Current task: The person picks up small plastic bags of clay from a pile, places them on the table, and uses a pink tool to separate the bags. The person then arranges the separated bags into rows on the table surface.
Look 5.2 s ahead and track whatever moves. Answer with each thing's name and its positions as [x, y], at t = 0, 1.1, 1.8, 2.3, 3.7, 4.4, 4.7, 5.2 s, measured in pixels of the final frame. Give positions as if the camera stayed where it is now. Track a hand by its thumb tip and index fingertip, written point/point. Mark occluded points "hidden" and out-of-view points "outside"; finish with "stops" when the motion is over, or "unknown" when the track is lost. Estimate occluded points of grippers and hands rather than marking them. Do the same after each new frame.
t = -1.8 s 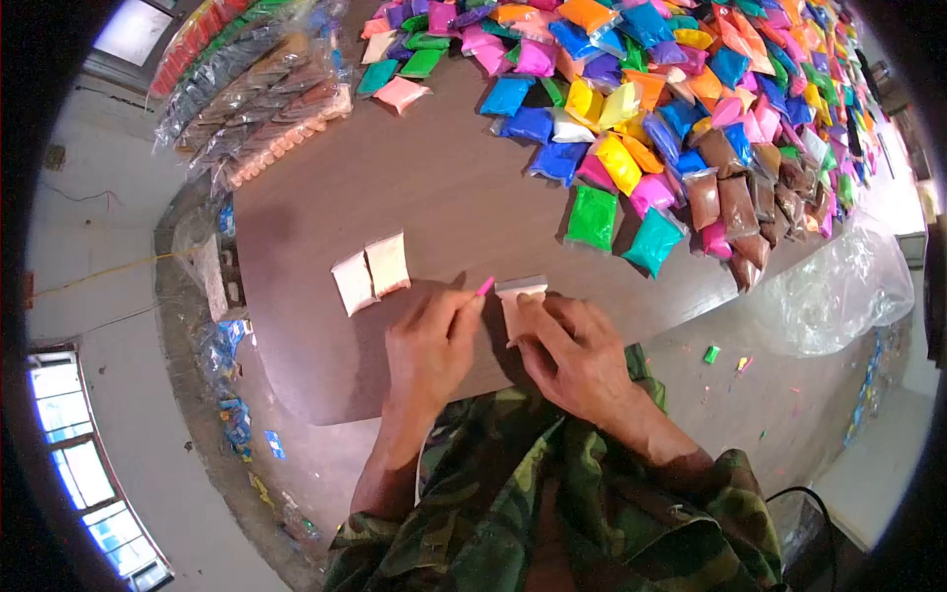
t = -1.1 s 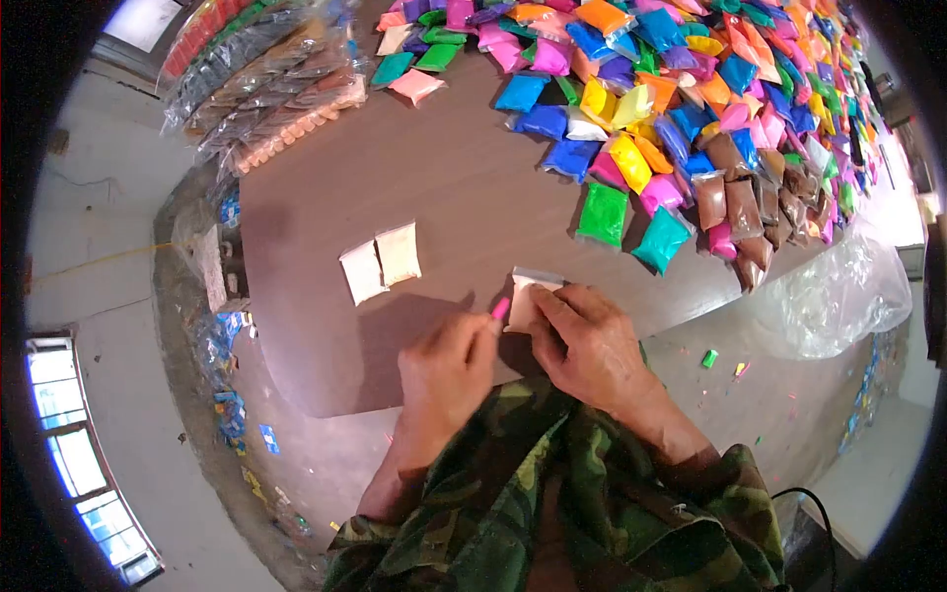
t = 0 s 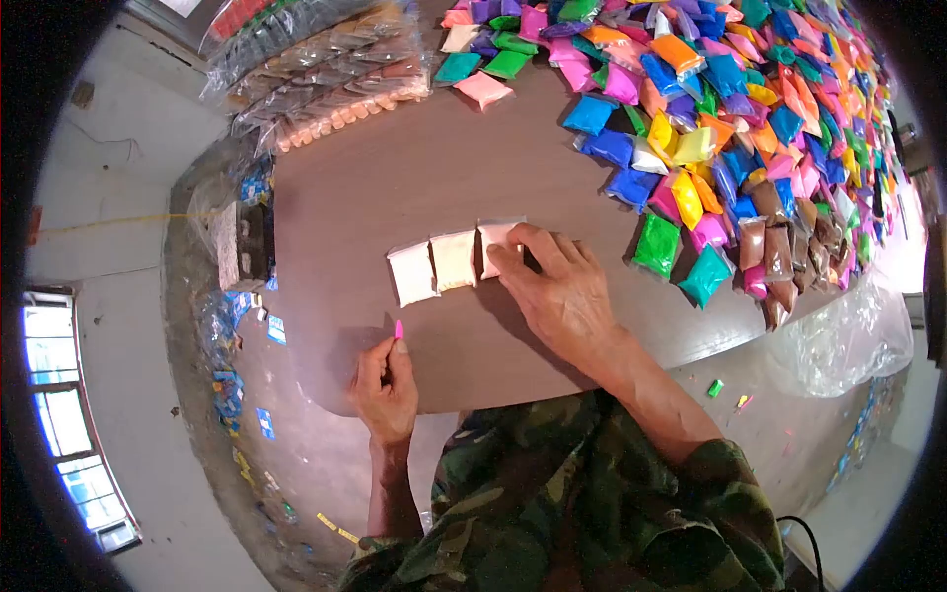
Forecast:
pink plastic clay tool: [398, 330] [408, 338] [521, 383] [523, 383] [525, 381] [530, 382] [532, 379] [546, 355]
pale peach clay bag: [413, 274] [413, 274] [411, 270] [376, 285] hidden [406, 254] [409, 264] [409, 264]
left hand: [399, 345]/[392, 342] [407, 351]/[402, 347] [416, 301]/[402, 272] [347, 298]/[360, 297] [468, 278]/[453, 238] [503, 279]/[498, 242] [496, 289]/[489, 245] [538, 369]/[531, 358]
right hand: [519, 283]/[502, 257] [540, 346]/[542, 315] [546, 372]/[543, 370] [545, 372]/[545, 366] [550, 368]/[550, 364] [550, 373]/[551, 363] [554, 370]/[552, 366] [558, 359]/[551, 353]

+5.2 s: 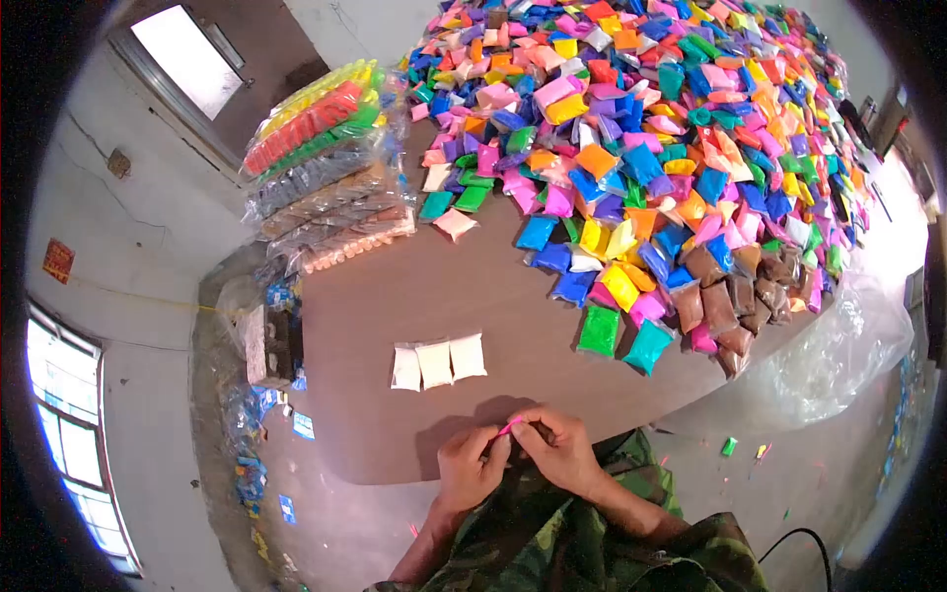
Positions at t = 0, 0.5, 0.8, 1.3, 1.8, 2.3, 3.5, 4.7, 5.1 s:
right hand: [517, 428]/[513, 425] [517, 426]/[514, 419] [542, 409]/[542, 393] [600, 298]/[628, 265] [650, 239]/[655, 221] [665, 206]/[670, 200] [553, 422]/[537, 402] [540, 423]/[537, 384] [558, 430]/[545, 398]

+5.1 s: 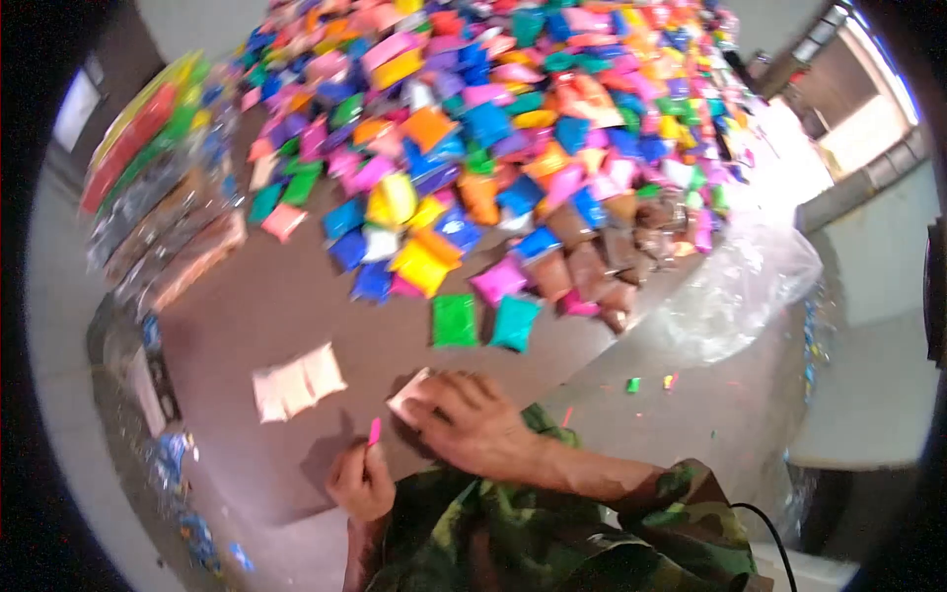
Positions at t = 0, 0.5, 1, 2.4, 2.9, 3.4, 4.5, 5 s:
pink plastic clay tool: [374, 432] [367, 428] [367, 428] [371, 451] [379, 441] hidden [359, 461] [373, 448]
pale peach clay bag: [411, 397] [408, 391] [412, 383] [409, 418] [409, 415] [407, 409] [384, 423] [262, 401]
left hand: [374, 446]/[372, 449] [374, 443]/[372, 444] [372, 441]/[368, 445] [398, 431]/[384, 414] [401, 422]/[395, 418] [415, 420]/[406, 405] [378, 437]/[369, 419] [254, 411]/[250, 401]
right hand: [439, 434]/[413, 405] [426, 435]/[411, 392] [425, 437]/[416, 387] [415, 436]/[407, 406] [414, 413]/[413, 404] [422, 407]/[418, 392] [401, 413]/[398, 401] [409, 403]/[408, 395]

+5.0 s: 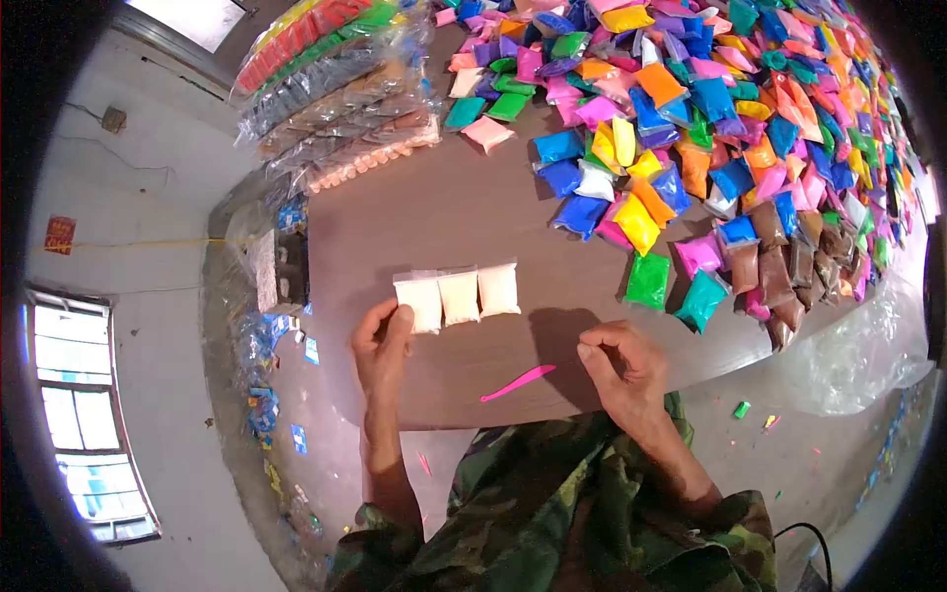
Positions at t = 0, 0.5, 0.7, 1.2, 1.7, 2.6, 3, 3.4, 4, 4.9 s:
pale peach clay bag: hidden hidden hidden hidden hidden [625, 323] [624, 367] [615, 389] [622, 362] [598, 355]
left hand: [407, 311]/[403, 300] [408, 305]/[405, 294] [396, 304]/[395, 291] [355, 319]/[363, 315] [360, 311]/[360, 308] [434, 335]/[426, 311] [595, 367]/[590, 361] [604, 370]/[606, 353] [600, 361]/[595, 345] [593, 372]/[586, 359]
right hand: [585, 348]/[587, 339] [576, 351]/[578, 341] [580, 352]/[582, 342] [843, 206]/[846, 199] [813, 137]/[811, 126] [649, 339]/[647, 335] [633, 394]/[625, 360] [624, 403]/[618, 374] [631, 379]/[621, 350] [610, 374]/[605, 349]

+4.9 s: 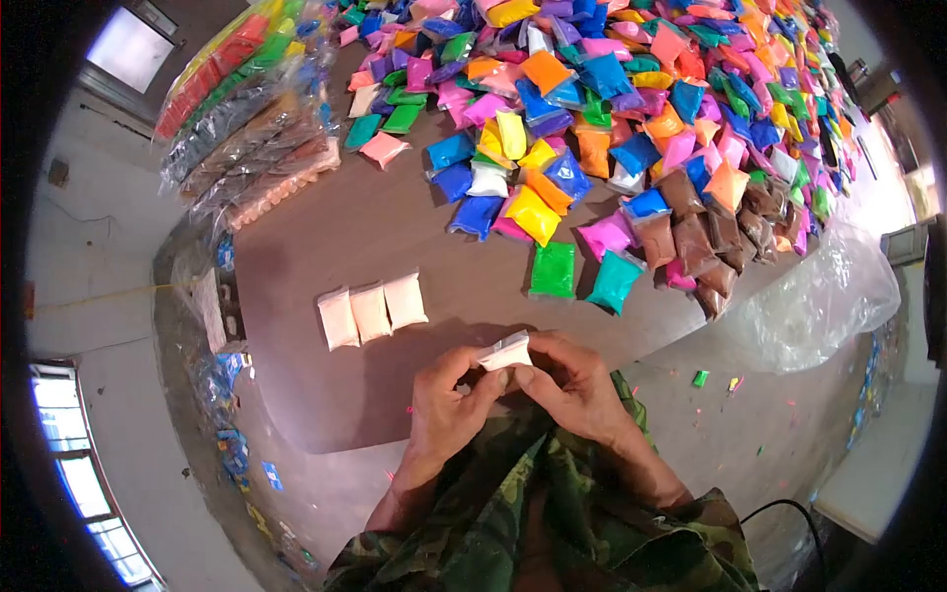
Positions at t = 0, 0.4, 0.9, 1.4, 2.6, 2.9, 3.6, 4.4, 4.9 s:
pale peach clay bag: [506, 352] [517, 350] [519, 356] [493, 351] [361, 308] [368, 307] stops
pale peach clay bag: [364, 99] [364, 99] [364, 99] [364, 99] [364, 99] [364, 99] [402, 81] [463, 58] [474, 294]
left hand: [503, 370]/[496, 358] [513, 381]/[505, 371] [497, 367]/[497, 359] [476, 377]/[471, 363] [356, 327]/[339, 310] [368, 331]/[356, 312] [376, 86]/[367, 86] [461, 70]/[460, 45] [461, 328]/[469, 315]
right hand: [518, 370]/[512, 345] [526, 357]/[520, 337] [524, 358]/[520, 341] [494, 356]/[494, 338] [478, 356]/[477, 342] [484, 356]/[480, 340] [488, 357]/[481, 341] [497, 358]/[489, 346] [498, 300]/[487, 284]

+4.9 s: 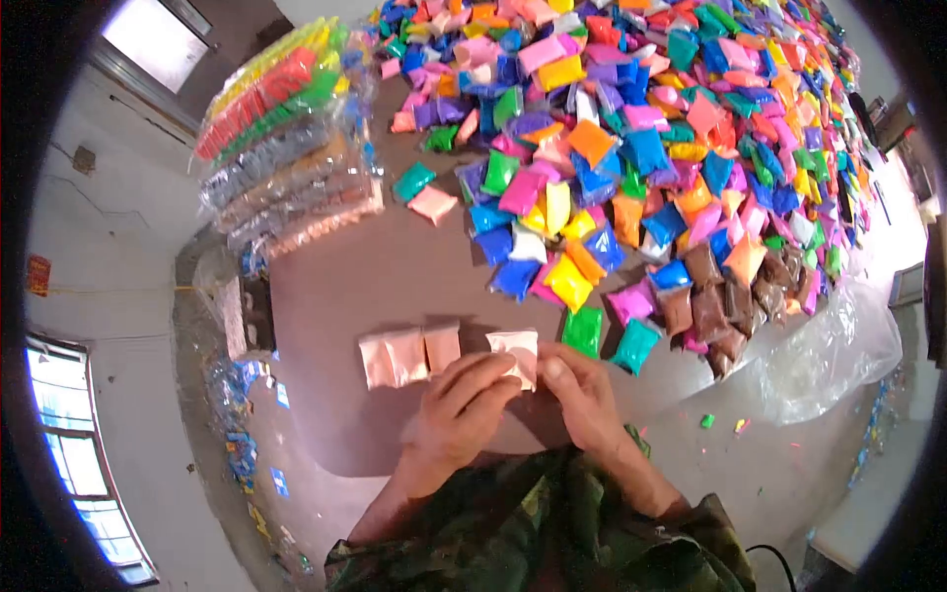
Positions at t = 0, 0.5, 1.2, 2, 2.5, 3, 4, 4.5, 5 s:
pale peach clay bag: [513, 357] [494, 396] [484, 432] [476, 429] [434, 422] [411, 424] [429, 352] stops
left hand: [501, 388]/[510, 380] [492, 404]/[480, 383] [468, 422]/[461, 416] [481, 453]/[474, 436] [445, 443]/[441, 429] [417, 437]/[417, 433] [368, 394]/[362, 387] [358, 388]/[355, 379] [367, 329]/[361, 316]
right hand: [534, 365]/[524, 347] [503, 415]/[501, 390] [489, 440]/[486, 425] [489, 425]/[485, 412] [448, 427]/[448, 408] [428, 440]/[426, 416] [444, 344]/[454, 319] [443, 348]/[452, 326] [505, 371]/[502, 356]

